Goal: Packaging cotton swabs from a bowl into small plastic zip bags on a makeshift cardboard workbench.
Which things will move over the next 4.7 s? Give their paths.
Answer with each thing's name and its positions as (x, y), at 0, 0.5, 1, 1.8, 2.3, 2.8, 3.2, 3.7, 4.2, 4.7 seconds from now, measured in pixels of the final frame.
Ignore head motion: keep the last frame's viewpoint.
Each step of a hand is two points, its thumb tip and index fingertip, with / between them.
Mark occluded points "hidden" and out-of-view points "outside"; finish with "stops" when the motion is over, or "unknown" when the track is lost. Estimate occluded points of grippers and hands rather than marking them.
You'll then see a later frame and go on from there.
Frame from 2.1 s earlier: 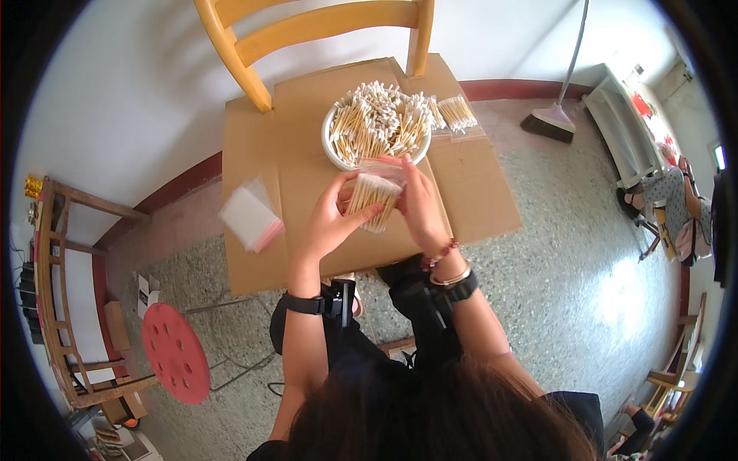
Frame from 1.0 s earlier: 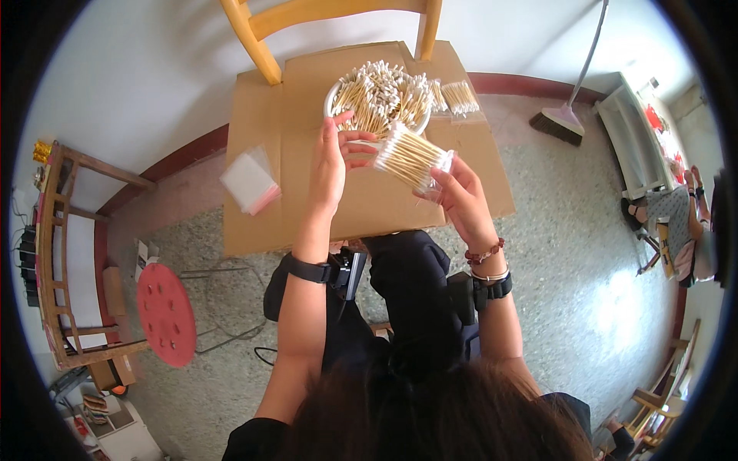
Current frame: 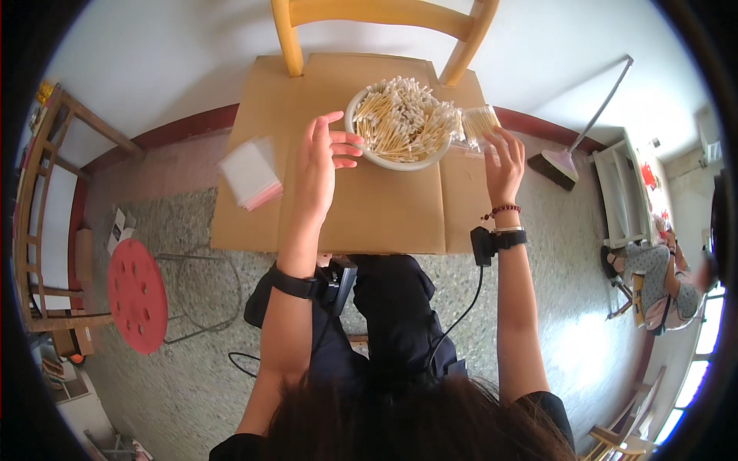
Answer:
clear zip bag with red seal: (250, 174) (250, 174) (250, 174) (256, 169) (258, 165) (262, 166) (261, 159) (284, 160) (292, 179) (301, 171)
left hand: (319, 117)/(340, 114) (302, 116)/(322, 113) (284, 127)/(276, 116) (264, 173)/(262, 171) (269, 194)/(272, 188) (266, 190)/(264, 185) (265, 178)/(258, 176) (279, 172)/(274, 169) (285, 172)/(283, 174) (290, 161)/(286, 158)
right hand: (491, 150)/(488, 134) (472, 138)/(471, 124) (481, 127)/(491, 106) (360, 137)/(355, 128) (282, 189)/(277, 187) (287, 183)/(282, 181) (283, 176)/(281, 152) (281, 165)/(286, 136) (289, 168)/(289, 127) (298, 163)/(301, 120)

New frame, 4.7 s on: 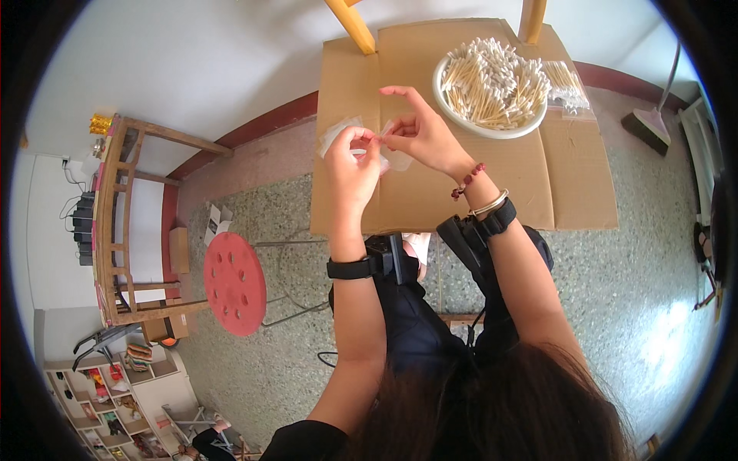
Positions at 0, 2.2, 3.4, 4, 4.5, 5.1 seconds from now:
clear zip bag with red seal: (393, 150) (396, 183) (388, 125) (399, 125) (402, 134) (402, 134)
left hand: (380, 141)/(376, 138) (362, 125)/(366, 154) (380, 129)/(373, 123) (393, 131)/(391, 122) (419, 182)/(415, 172) (407, 165)/(400, 162)
right hand: (388, 141)/(383, 97) (396, 122)/(425, 151) (412, 127)/(404, 109) (420, 126)/(409, 113) (464, 108)/(457, 99) (481, 107)/(488, 78)

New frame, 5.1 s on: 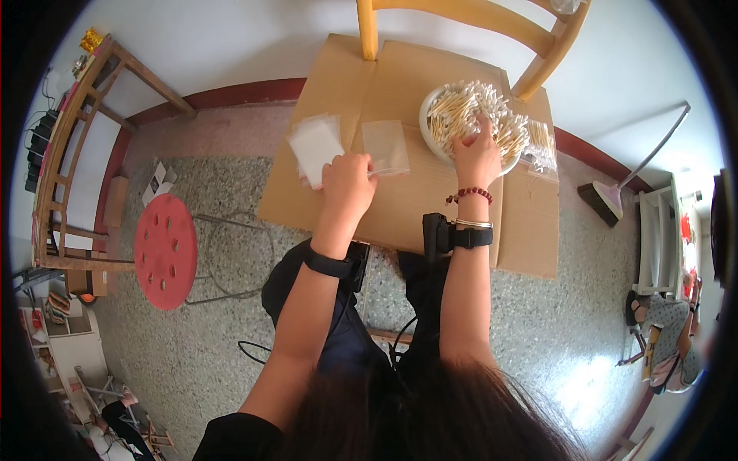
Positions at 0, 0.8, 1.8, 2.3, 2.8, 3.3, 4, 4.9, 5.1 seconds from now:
wooden cotton swab: hidden hidden hidden hidden hidden (490, 122) (463, 113) (434, 110) (432, 102)
left hand: (372, 175)/(366, 171) (361, 156)/(354, 158) (154, 262)/(191, 111) (205, 124)/(263, 38) (211, 110)/(253, 55) (250, 127)/(282, 87) (436, 116)/(437, 98) (428, 112)/(426, 101) (434, 110)/(428, 101)
right hand: (458, 142)/(474, 119) (457, 139)/(477, 112) (457, 139)/(474, 113) (462, 135)/(478, 111) (465, 132)/(468, 124) (480, 127)/(484, 117) (460, 117)/(461, 107) (436, 117)/(435, 103) (445, 108)/(456, 88)

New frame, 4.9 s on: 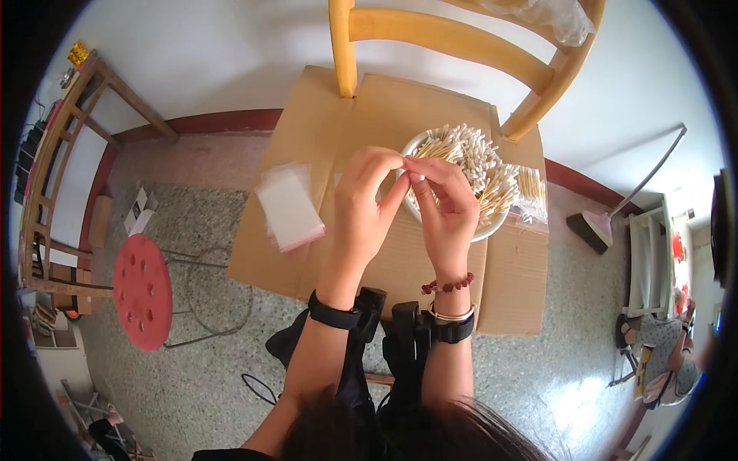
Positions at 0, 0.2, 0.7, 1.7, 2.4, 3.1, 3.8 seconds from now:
clear zip bag with red seal: (338, 188) (338, 188) (338, 188) (338, 188) (359, 203) (378, 188) (364, 214)
wooden cotton swab: (409, 173) (407, 166) (432, 179) (414, 177) (421, 169) (391, 185) (371, 222)
left hand: (402, 174)/(399, 164) (409, 175)/(402, 165) (431, 185)/(423, 175) (410, 183)/(414, 170) (350, 239)/(350, 219) (367, 184)/(364, 179) (358, 214)/(354, 207)
right hand: (412, 181)/(411, 165) (422, 172)/(436, 146) (433, 186)/(438, 172) (417, 182)/(426, 178) (419, 174)/(428, 165) (404, 183)/(412, 176) (380, 221)/(390, 218)

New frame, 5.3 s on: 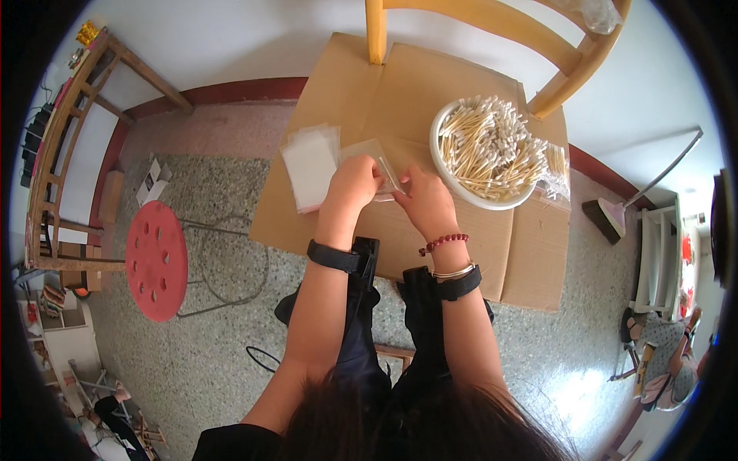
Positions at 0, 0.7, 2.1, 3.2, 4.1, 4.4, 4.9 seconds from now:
clear zip bag with red seal: (370, 166) (370, 160) hidden (371, 146) stops
wooden cotton swab: (392, 176) (391, 172) (407, 162) stops
wooden cotton swab: hidden hidden (491, 157) (516, 145) (444, 129) (456, 136) (450, 133)
left hand: (380, 181)/(372, 180) (381, 187)/(377, 147) unknown
right hand: (397, 193)/(406, 184) (394, 188)/(398, 172) (478, 165)/(485, 152) (532, 144)/(526, 135) (472, 136)/(461, 126) (459, 141)/(455, 129) (458, 142)/(457, 131)

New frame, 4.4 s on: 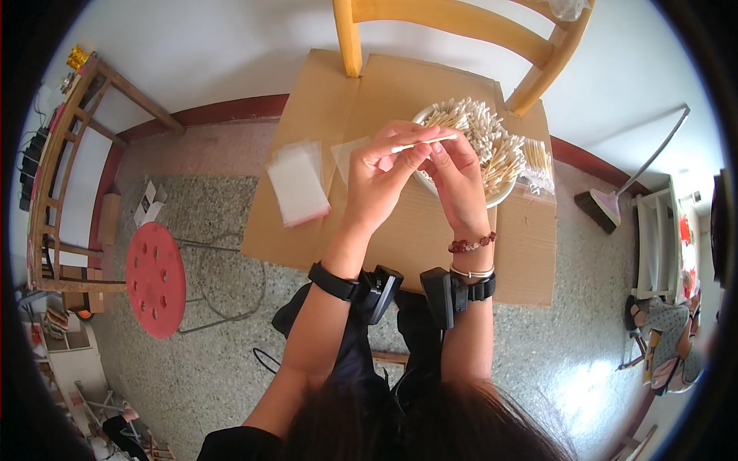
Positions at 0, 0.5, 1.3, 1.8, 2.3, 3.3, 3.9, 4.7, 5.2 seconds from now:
clear zip bag with red seal: (343, 160) (343, 160) (343, 160) (343, 160) (359, 167) (356, 174) stops
wooden cotton swab: (423, 142) (417, 139) (396, 128) (399, 135) (388, 189) (385, 186) (383, 182) (378, 177) (376, 174)
left hand: (426, 150)/(435, 130) (418, 147)/(419, 126) (399, 135)/(398, 125) (397, 156)/(388, 144) (367, 197)/(362, 191) (380, 197)/(371, 193) (374, 193)/(365, 164) stops
right hand: (428, 146)/(423, 135) (426, 147)/(424, 137) (417, 138)/(426, 129) (418, 151)/(423, 146) (402, 187)/(411, 190) (390, 194)/(396, 202) (389, 196)/(397, 196) (387, 186)/(401, 174) (387, 188)/(395, 182)

